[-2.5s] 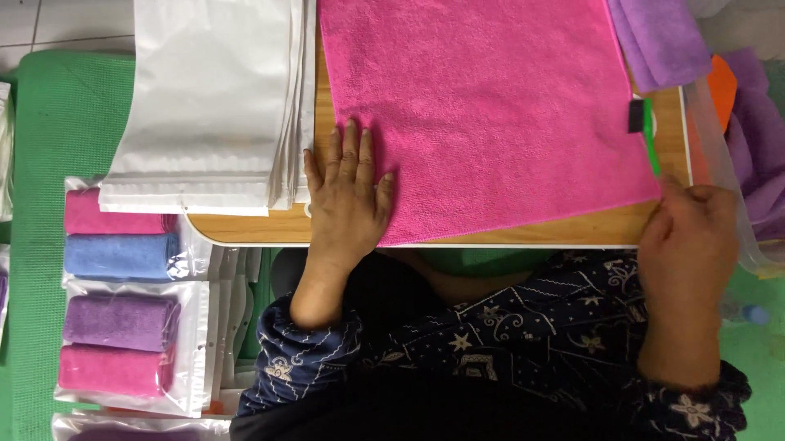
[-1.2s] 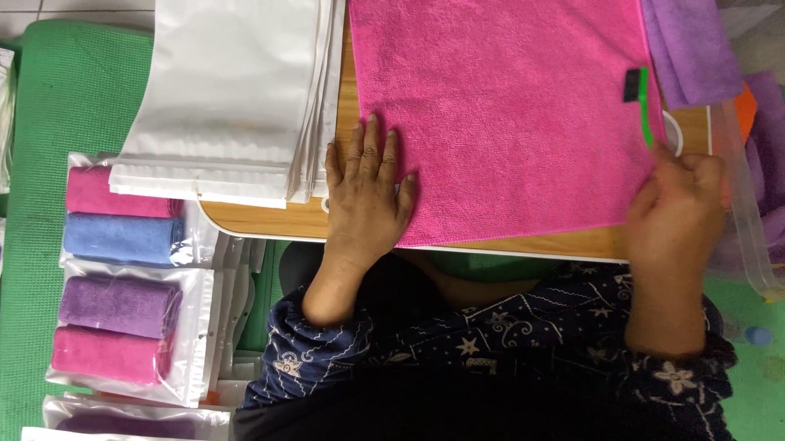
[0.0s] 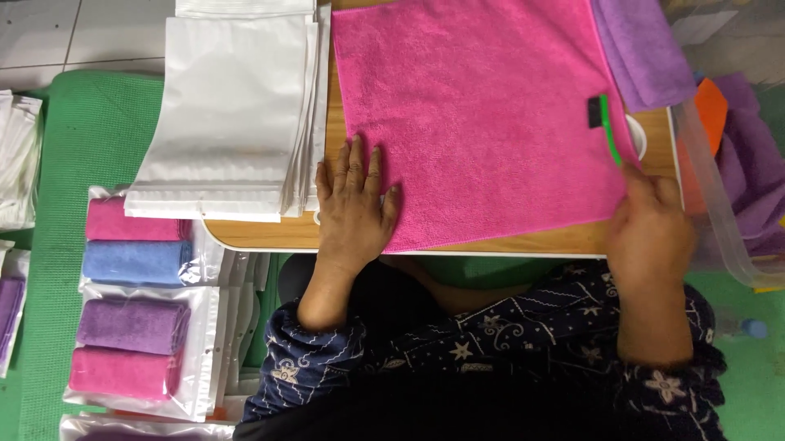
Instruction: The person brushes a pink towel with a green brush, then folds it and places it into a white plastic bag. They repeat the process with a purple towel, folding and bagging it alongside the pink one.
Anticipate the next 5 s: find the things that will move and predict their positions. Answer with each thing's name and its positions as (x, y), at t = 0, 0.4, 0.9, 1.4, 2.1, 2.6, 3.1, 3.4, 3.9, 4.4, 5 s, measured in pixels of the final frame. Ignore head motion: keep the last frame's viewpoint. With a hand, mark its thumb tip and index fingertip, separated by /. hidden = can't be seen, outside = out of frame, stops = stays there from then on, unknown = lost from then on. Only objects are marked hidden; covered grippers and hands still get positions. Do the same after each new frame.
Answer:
pink towel: (478, 120) (485, 124) (499, 154) (485, 150) (487, 145) (479, 146) (482, 147) (474, 146) (467, 143) stops
green brush: (614, 149) (547, 175) (458, 210) (577, 153) (553, 140) (608, 115) (491, 132) (545, 89) (531, 69) (468, 70) (572, 47)
left hand: (398, 187)/(380, 144) (402, 200)/(385, 159) (417, 186)/(396, 143) (414, 179)/(384, 128) (412, 179)/(379, 131) (411, 179)/(374, 131) (408, 179)/(369, 132) (409, 181)/(368, 132) (410, 180)/(367, 130) (410, 181)/(368, 129) (410, 182)/(376, 132)
right hand: (620, 204)/(609, 166) (577, 226)/(563, 197) (509, 246)/(489, 223) (607, 216)/(590, 176) (574, 178)/(572, 178) (613, 167)/(607, 138) (519, 187)/(492, 148) (582, 143)/(555, 105) (559, 117)/(530, 83) (498, 112)/(466, 83) (587, 90)/(566, 55)

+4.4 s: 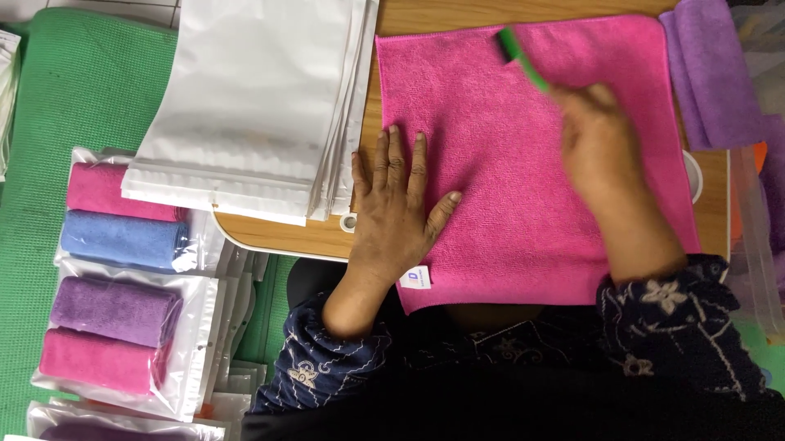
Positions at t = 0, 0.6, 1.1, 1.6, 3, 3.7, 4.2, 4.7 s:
pink towel: (532, 164) (529, 161) (543, 174) (551, 179) (548, 174) stops
green brush: (536, 78) (657, 70) (656, 189) (603, 236) (707, 250) (645, 226) (680, 209) (638, 191)
left hand: (459, 197)/(420, 134) (459, 198)/(428, 137) (466, 203)/(441, 139) (467, 204)/(439, 145) (485, 231)/(466, 173) unknown
right hand: (560, 130)/(531, 94) (664, 120)/(647, 77) (660, 250)/(649, 207) (628, 299)/(615, 260) (710, 316)/(705, 280) (670, 289)/(664, 254) (679, 262)/(671, 234) (642, 248)/(634, 221)

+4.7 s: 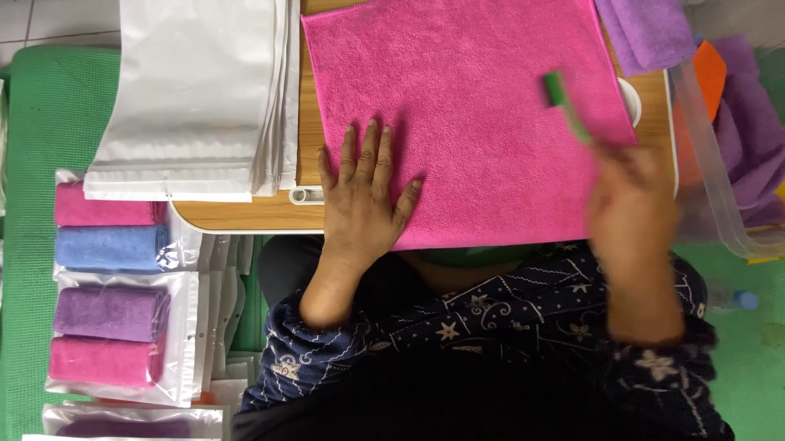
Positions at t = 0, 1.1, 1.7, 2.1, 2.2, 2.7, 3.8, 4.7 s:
pink towel: (472, 118) (478, 117) (473, 113) (466, 110) (466, 111) (465, 111) (455, 124) (457, 136)
green brush: (577, 125) (431, 155) (423, 142) (546, 32) (473, 67) (520, 62) (635, 142) (651, 156)
left hand: (422, 183)/(390, 126) (422, 181)/(381, 125) (421, 180)/(380, 125) (419, 182)/(379, 124) (420, 182)/(380, 125) (419, 183)/(386, 124) (343, 256)/(331, 224) (268, 199)/(279, 188)
right hand: (589, 182)/(577, 155) (486, 193)/(462, 161) (490, 172)/(462, 140) (583, 85)/(554, 47) (535, 107)/(505, 75) (572, 111)/(546, 76) (662, 179)/(650, 148) (629, 238)/(624, 230)

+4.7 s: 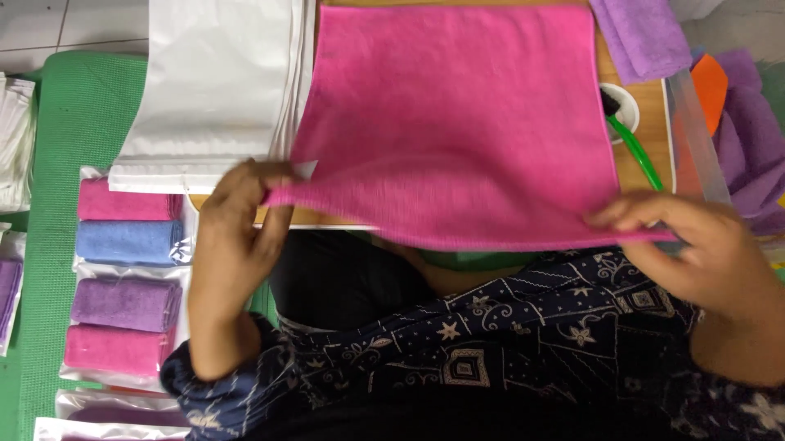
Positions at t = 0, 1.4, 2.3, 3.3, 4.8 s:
pink towel: (456, 135) (447, 110) (479, 105) (476, 123) (473, 126)
green brush: (634, 147) (634, 147) (634, 147) (595, 168) (591, 148)
left hand: (280, 189)/(290, 178) (292, 52)/(303, 33) (303, 112)/(305, 87) (389, 176)/(381, 130) (396, 179)/(376, 127)
right hand: (621, 236)/(615, 228) (607, 81)/(610, 68) outside (621, 201)/(618, 158) (606, 206)/(599, 171)

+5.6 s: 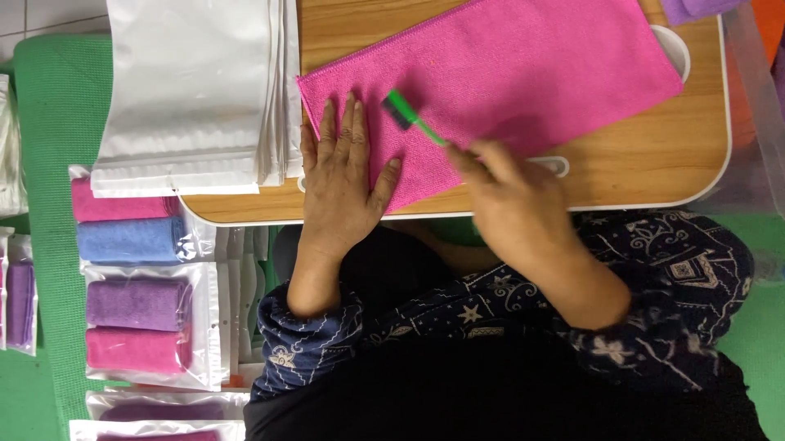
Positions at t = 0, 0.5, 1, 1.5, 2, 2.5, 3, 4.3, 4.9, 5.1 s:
pink towel: (488, 91) (483, 87) (479, 88) (480, 88) (481, 90) (485, 92) (471, 96) outside (455, 66) (465, 92)
green brush: (432, 134) (527, 45) (625, 6) (583, 68) (496, 167) (520, 158) (673, 74) stops
left hand: (399, 159)/(359, 98) (399, 159)/(359, 100) (397, 160)/(357, 100) (395, 159)/(355, 100) (394, 160)/(355, 102) (396, 161)/(365, 102) (393, 173)/(361, 121) (231, 65)/(225, 60) (430, 218)/(453, 200) (448, 232)/(458, 186)
right hand: (499, 165)/(469, 133) (551, 75)/(556, 76) (632, 58)/(613, 20) (591, 117)/(588, 96) (546, 223)/(521, 190) (585, 204)/(561, 168) (700, 124)/(692, 81) outside (439, 237)/(417, 176) (449, 235)/(429, 219)

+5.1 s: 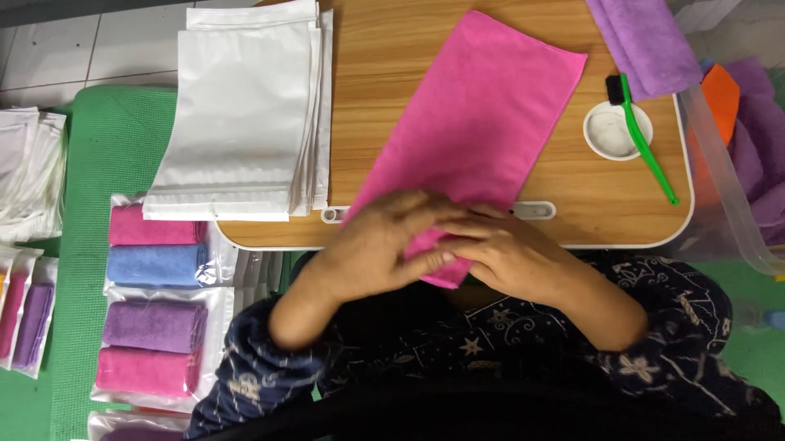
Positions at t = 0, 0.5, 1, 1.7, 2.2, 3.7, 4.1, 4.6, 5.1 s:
pink towel: (469, 145) (487, 142) (492, 140) (498, 138) (495, 136) (490, 124) (482, 121) (477, 127) (478, 128)
left hand: (454, 251)/(463, 215) (402, 130)/(426, 139) (424, 182)/(438, 169) (435, 156)/(449, 126) (438, 155)/(439, 121) (430, 101)/(429, 82) (412, 81)/(420, 71) (411, 100)/(422, 82) (412, 110)/(411, 92)
right hand: (454, 261)/(437, 246) (541, 165)/(522, 150) (544, 195)/(544, 162) (549, 167)/(541, 131) (541, 160)/(544, 129) (531, 90)/(529, 48) (529, 86)/(528, 76) (526, 113)/(532, 111) (523, 119)/(531, 74)

